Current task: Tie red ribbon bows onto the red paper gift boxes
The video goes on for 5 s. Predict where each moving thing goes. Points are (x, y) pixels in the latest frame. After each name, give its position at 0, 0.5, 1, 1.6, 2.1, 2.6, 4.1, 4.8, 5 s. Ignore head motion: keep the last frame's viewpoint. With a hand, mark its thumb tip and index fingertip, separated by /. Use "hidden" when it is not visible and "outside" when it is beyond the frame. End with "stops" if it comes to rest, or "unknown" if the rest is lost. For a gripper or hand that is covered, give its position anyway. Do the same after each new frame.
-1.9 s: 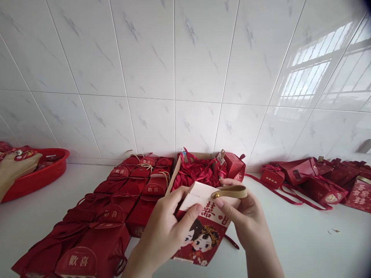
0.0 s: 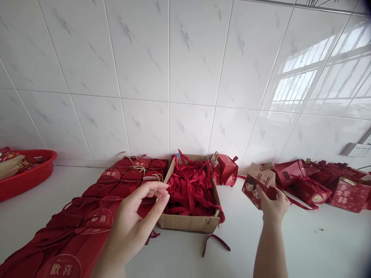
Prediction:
cartoon couple gift box with tan strap: (259, 185) (256, 183) (253, 178) (248, 180) stops
red gift box with cord handle: (72, 259) (72, 259) (72, 259) (72, 259) (72, 259) outside outside outside outside
short dark red strap: (214, 238) (214, 238) (214, 238) (214, 238) (214, 238) (214, 238) (241, 254) (241, 260) (241, 260)
left hand: (168, 196)/(167, 189) (169, 196)/(166, 188) (166, 195)/(162, 189) (162, 188)/(161, 186) (113, 220)/(118, 212) (96, 260)/(62, 243) outside stops
right hand: (254, 186)/(265, 188) (252, 193)/(259, 195) (247, 186)/(251, 184) (258, 197)/(261, 198) unknown

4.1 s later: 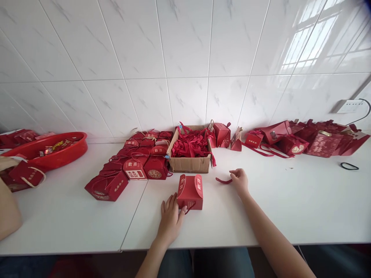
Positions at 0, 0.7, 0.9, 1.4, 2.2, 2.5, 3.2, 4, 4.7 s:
red satin ribbon: hidden hidden hidden hidden (224, 200) (197, 182) (213, 179) (204, 192) (210, 195)
left hand: (183, 207)/(183, 198) (183, 207)/(183, 197) (183, 207)/(182, 197) (183, 208)/(181, 196) (175, 168)/(180, 165) (185, 166)/(186, 144) (179, 172)/(172, 170) (190, 173)/(187, 176) (192, 184)/(195, 182)
right hand: (231, 170)/(232, 169) (216, 158)/(213, 159) (220, 157)/(216, 158) (262, 143)/(254, 140) (217, 174)/(215, 175) (205, 166)/(205, 170) (211, 166)/(210, 168) (204, 178)/(211, 184) (213, 177)/(221, 183)

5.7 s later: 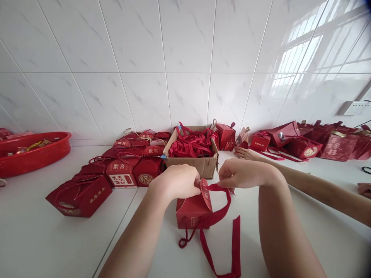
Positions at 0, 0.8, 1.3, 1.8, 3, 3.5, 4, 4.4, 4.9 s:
red gift box with cord handle: (194, 207) (194, 207) (194, 206) (194, 206) (187, 205) stops
red satin ribbon: (220, 212) (219, 213) (216, 219) (211, 177) (205, 207) (205, 207) (205, 208) (203, 204) (202, 203)
left hand: (197, 191)/(190, 193) (200, 190)/(193, 196) (195, 179)/(192, 188) (192, 195)/(182, 193) (172, 185)/(177, 187) (171, 186)/(174, 187) (175, 185)/(174, 185) (172, 186)/(176, 183) (173, 185)/(174, 182)
right hand: (221, 186)/(235, 187) (220, 185)/(230, 189) (211, 184)/(208, 182) (230, 136)/(228, 136) (198, 185)/(207, 181) (197, 184)/(206, 183) (195, 186)/(203, 183) (191, 185)/(198, 186) (182, 183)/(188, 186)

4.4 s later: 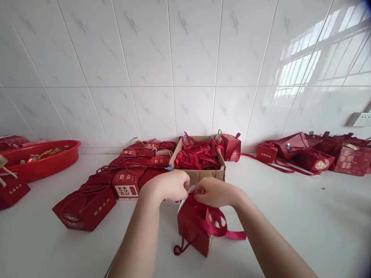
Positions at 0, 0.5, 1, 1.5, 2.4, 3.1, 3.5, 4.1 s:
red satin ribbon: (213, 222) (212, 221) (212, 223) (213, 223) (197, 210) (195, 207) (194, 200) (196, 200)
left hand: (181, 200)/(184, 198) (181, 200)/(182, 196) (184, 194)/(182, 197) (180, 197)/(183, 198) (175, 152)/(176, 155) (158, 145)/(159, 145) (162, 153)/(164, 155) (149, 138)/(149, 138)
right hand: (200, 200)/(207, 202) (190, 197)/(197, 200) (194, 196)/(199, 199) (192, 197)/(200, 201) (203, 195)/(207, 198) (220, 222)/(217, 213) (222, 197)/(222, 193) (229, 165)/(220, 160)

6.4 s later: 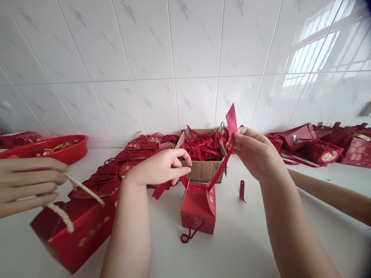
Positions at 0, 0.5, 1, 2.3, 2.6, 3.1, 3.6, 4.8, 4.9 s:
red gift box with cord handle: (198, 208) (198, 208) (198, 208) (199, 209) (210, 207) (209, 208) (211, 212) (211, 217) (211, 217)
red satin ribbon: (210, 184) (207, 185) (198, 154) (199, 186) (208, 186) (207, 186) (209, 192) (209, 196) (209, 196)
left hand: (192, 170)/(189, 169) (189, 155)/(192, 147) (190, 148)/(195, 144) (190, 134)/(188, 134) (192, 137)/(189, 139) (191, 134)/(187, 137) (197, 133)/(195, 138) (192, 132)/(190, 136) (193, 132)/(190, 137)
right hand: (235, 135)/(236, 138) (231, 135)/(232, 139) (212, 147)/(212, 149) (225, 139)/(226, 141) (232, 136)/(234, 138) (240, 131)/(241, 134) (240, 130)/(241, 138) (243, 130)/(244, 138) (243, 130)/(245, 138)

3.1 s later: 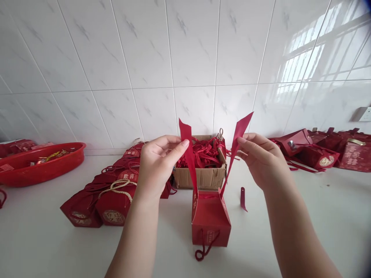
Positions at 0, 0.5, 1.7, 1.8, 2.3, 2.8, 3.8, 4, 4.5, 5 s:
red gift box with cord handle: (210, 219) (213, 222) (212, 228) stops
red satin ribbon: (208, 195) (210, 202) (210, 206) (210, 206) (209, 206) (217, 155) (216, 159) (214, 162) (210, 167) (211, 165)
left hand: (190, 142)/(187, 145) (197, 141)/(195, 146) (192, 141)/(190, 145) (192, 141)/(189, 146) (193, 140)/(192, 144) (219, 158)/(207, 144) (211, 161)/(213, 160) (205, 162)/(207, 175) (209, 163)/(200, 182) (212, 168)/(197, 186)
right hand: (239, 139)/(240, 141) (238, 138)/(240, 146) (241, 138)/(243, 145) (241, 138)/(243, 146) (242, 139)/(244, 145) (224, 151)/(220, 152) (218, 153)/(216, 159) (222, 161)/(221, 169) (217, 172)/(213, 180) (213, 167)/(207, 169)

